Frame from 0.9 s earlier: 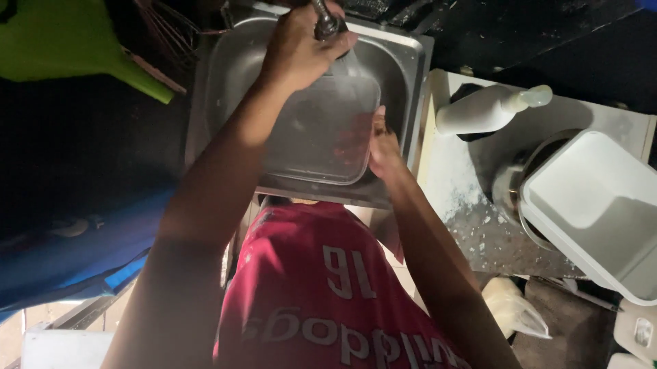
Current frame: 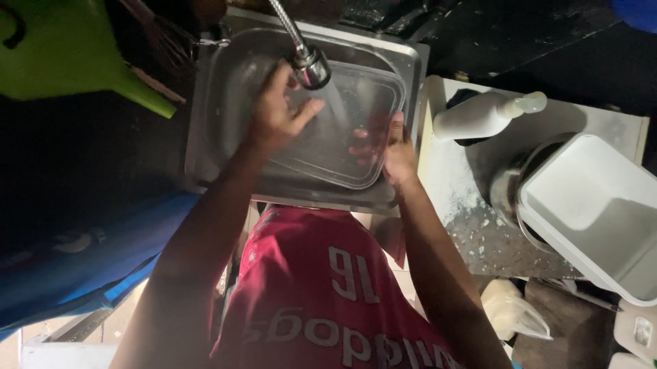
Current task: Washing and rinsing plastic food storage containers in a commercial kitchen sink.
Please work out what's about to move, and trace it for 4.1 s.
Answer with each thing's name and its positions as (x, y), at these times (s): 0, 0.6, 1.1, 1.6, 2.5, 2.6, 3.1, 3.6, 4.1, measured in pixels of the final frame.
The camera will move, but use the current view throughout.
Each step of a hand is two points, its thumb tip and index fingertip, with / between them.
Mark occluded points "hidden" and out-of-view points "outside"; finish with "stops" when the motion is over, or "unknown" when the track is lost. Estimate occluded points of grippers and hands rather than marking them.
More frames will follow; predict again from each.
clear plastic container lid: (331, 123) (344, 125) (362, 131) (357, 106) (355, 110) (404, 127) (518, 198) outside (611, 210)
left hand: (327, 101)/(306, 61) (347, 124)/(348, 86) (245, 49)/(211, 27) (313, 99)/(318, 97) (338, 116)/(345, 108) (336, 110)/(338, 92) (421, 177)/(427, 153) (537, 165)/(593, 139) (535, 168)/(551, 146)
right hand: (400, 116)/(373, 119) (398, 121)/(396, 124) (406, 134)/(399, 147) (366, 147)/(370, 151) (438, 161)/(423, 167) (450, 165)/(428, 167) (618, 280)/(599, 272) outside (647, 278)/(652, 276)

